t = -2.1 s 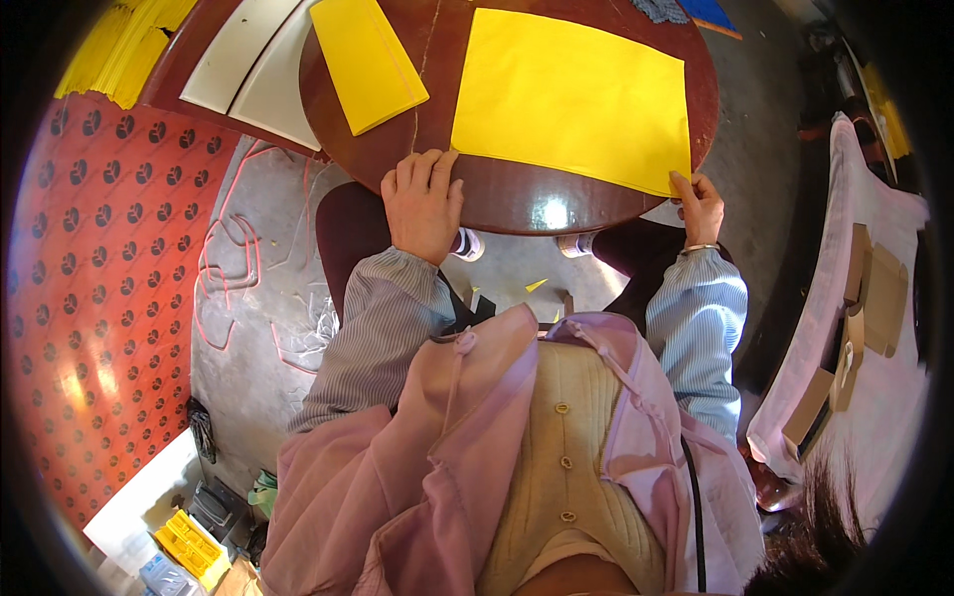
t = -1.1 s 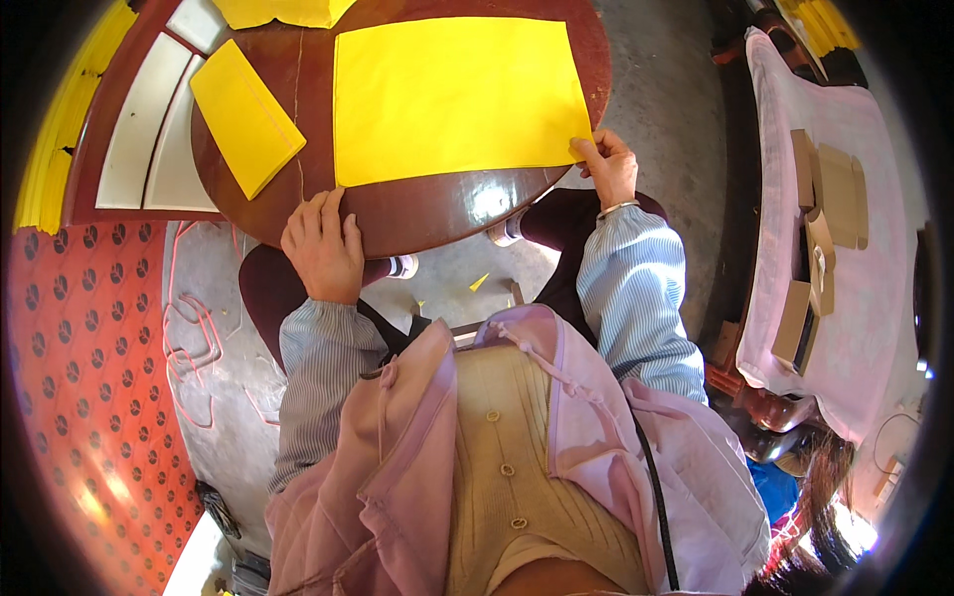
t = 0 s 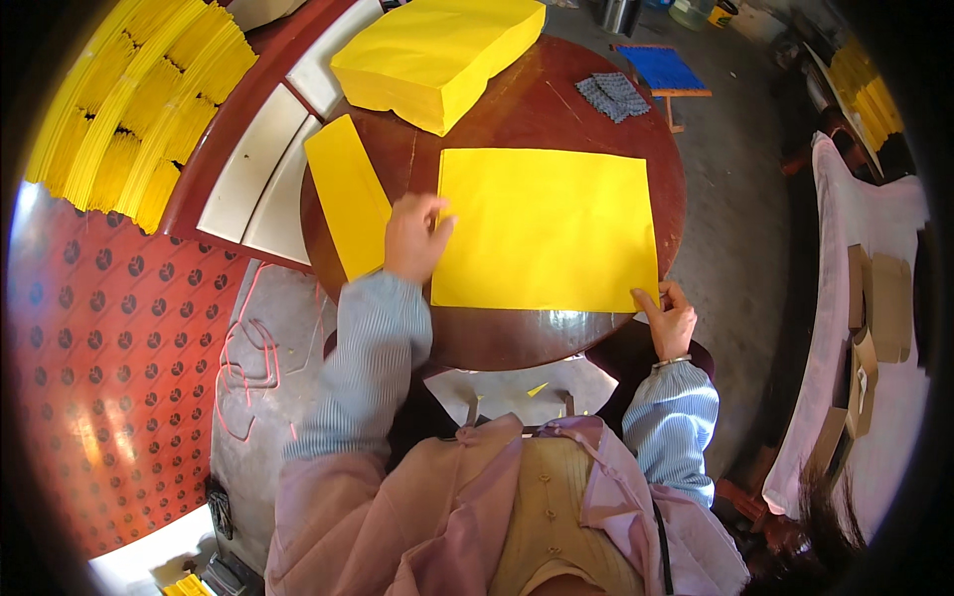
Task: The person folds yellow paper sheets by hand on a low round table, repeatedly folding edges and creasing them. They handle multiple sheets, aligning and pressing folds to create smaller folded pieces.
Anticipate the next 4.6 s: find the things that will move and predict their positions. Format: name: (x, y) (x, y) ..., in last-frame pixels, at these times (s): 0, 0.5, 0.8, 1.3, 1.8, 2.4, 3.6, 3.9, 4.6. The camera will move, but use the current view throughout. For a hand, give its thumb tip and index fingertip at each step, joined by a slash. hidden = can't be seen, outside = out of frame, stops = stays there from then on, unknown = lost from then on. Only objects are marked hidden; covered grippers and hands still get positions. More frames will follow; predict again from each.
left hand: (450, 222)/(441, 209) (446, 170)/(437, 155) (446, 169)/(437, 154) (448, 173)/(436, 165) (457, 169)/(440, 161) (447, 163)/(449, 148) (440, 157)/(436, 157) (439, 158)/(435, 157) (433, 166)/(433, 155)

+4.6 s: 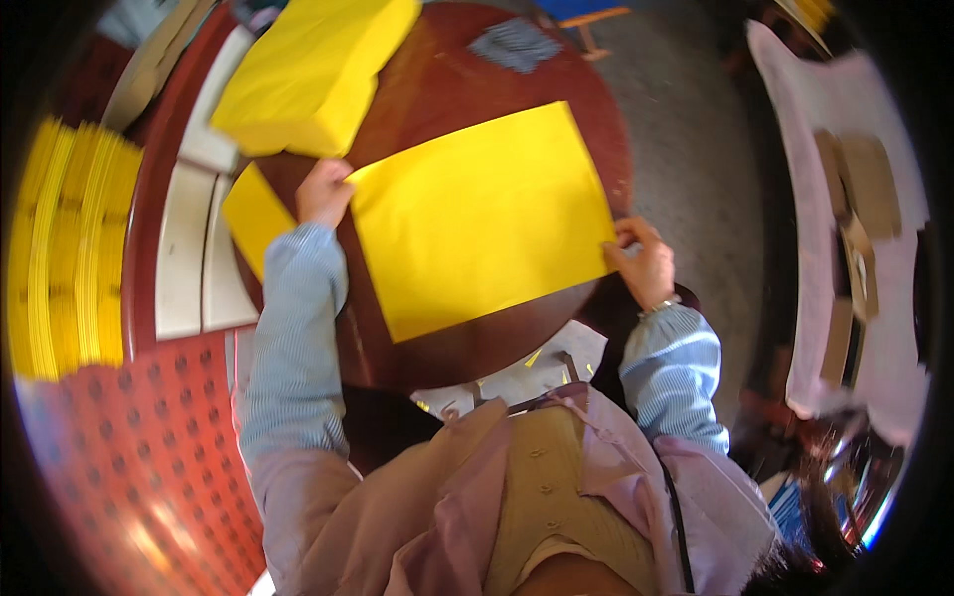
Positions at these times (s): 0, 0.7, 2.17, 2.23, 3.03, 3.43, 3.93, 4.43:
large yellow paper sheets: (483, 219) (499, 212) (518, 205) (517, 205) (520, 207) (522, 206) (503, 204) (480, 211)
left hand: (351, 183)/(347, 172) (505, 277)/(498, 255) (561, 252)/(551, 249) (560, 253)/(551, 250) (570, 266)/(570, 259) (578, 274)/(585, 262) (544, 266)/(537, 227) (535, 288)/(525, 240)
right hand: (609, 246)/(617, 231) (605, 256)/(607, 247) (593, 259)/(594, 236) (593, 258)/(594, 235) (597, 255)/(594, 237) (604, 250)/(597, 236) (589, 267)/(603, 255) (546, 62)/(543, 42)

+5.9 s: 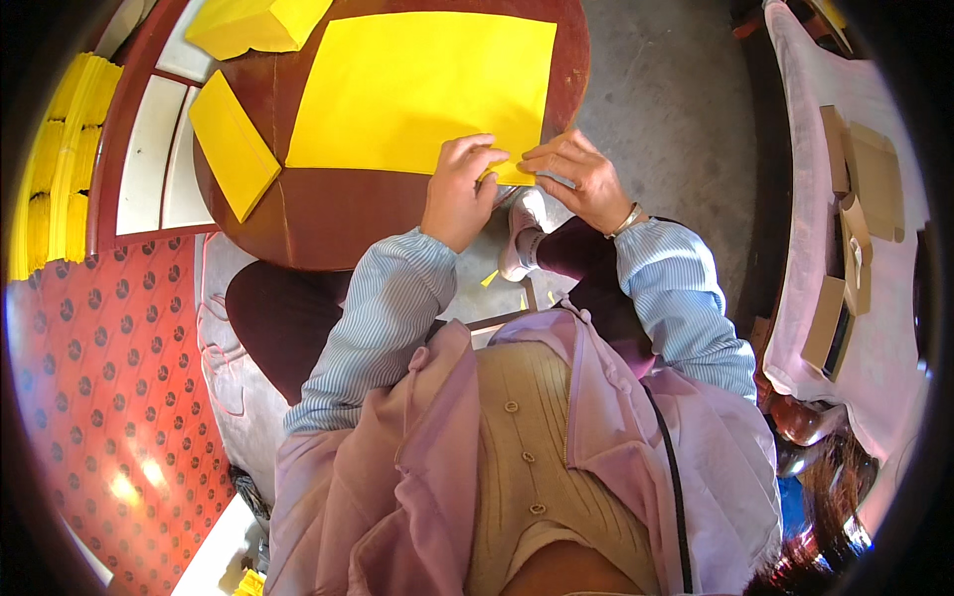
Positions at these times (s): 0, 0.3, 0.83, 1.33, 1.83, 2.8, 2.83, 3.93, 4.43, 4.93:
left hand: (493, 175)/(502, 157) (485, 179)/(494, 165) (497, 168)/(492, 160) (489, 163)/(488, 155) (491, 159)/(484, 151) (489, 160)/(485, 152) (489, 161)/(485, 152) (489, 168)/(488, 156) (488, 159)/(483, 150) (492, 175)/(492, 161)

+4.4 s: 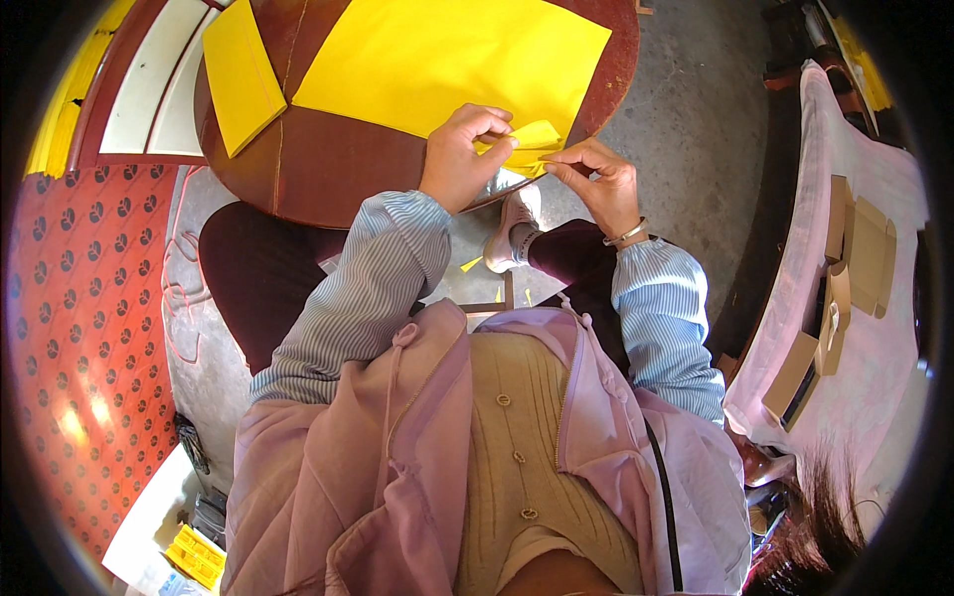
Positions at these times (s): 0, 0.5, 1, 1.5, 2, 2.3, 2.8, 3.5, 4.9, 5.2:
right hand: (549, 168)/(553, 161) (550, 165)/(555, 156) (550, 168)/(552, 158) (550, 167)/(553, 156) (551, 167)/(551, 155) (550, 167)/(552, 155) (550, 168)/(553, 156) outside (549, 170)/(552, 159) (549, 165)/(554, 157)

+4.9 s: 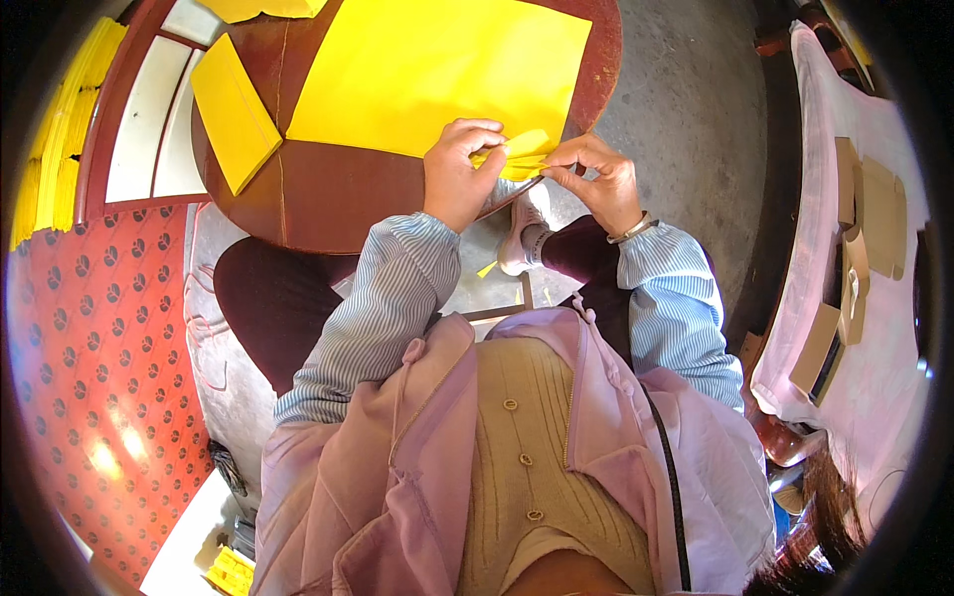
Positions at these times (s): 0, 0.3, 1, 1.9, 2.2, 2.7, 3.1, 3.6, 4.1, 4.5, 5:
left hand: (502, 151)/(501, 144) (509, 164)/(507, 149) (505, 150)/(499, 140) (506, 164)/(508, 150) (512, 167)/(514, 151) (513, 170)/(507, 159) (514, 172)/(506, 161) (505, 149)/(499, 141) stops
right hand: (548, 172)/(549, 160) (547, 167)/(551, 158) (546, 172)/(550, 163) (545, 171)/(552, 163) (546, 167)/(552, 159) outside outside (556, 181)/(546, 164) (551, 172)/(547, 159) stops

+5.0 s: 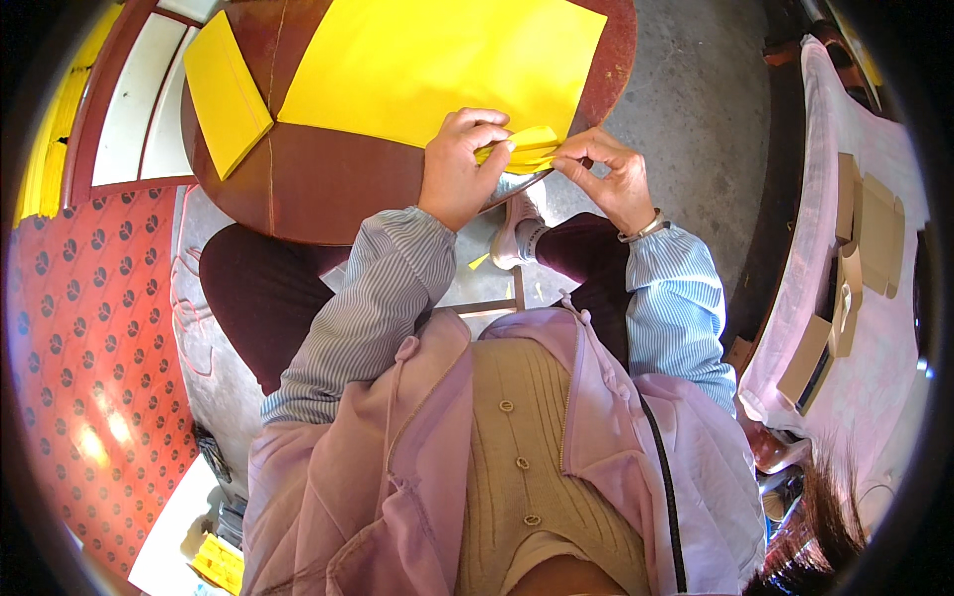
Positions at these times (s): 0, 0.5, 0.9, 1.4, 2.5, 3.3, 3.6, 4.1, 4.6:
right hand: (557, 165)/(558, 156) (553, 165)/(556, 154) (554, 162)/(557, 153) (551, 186)/(552, 161) (552, 160)/(557, 147) stops

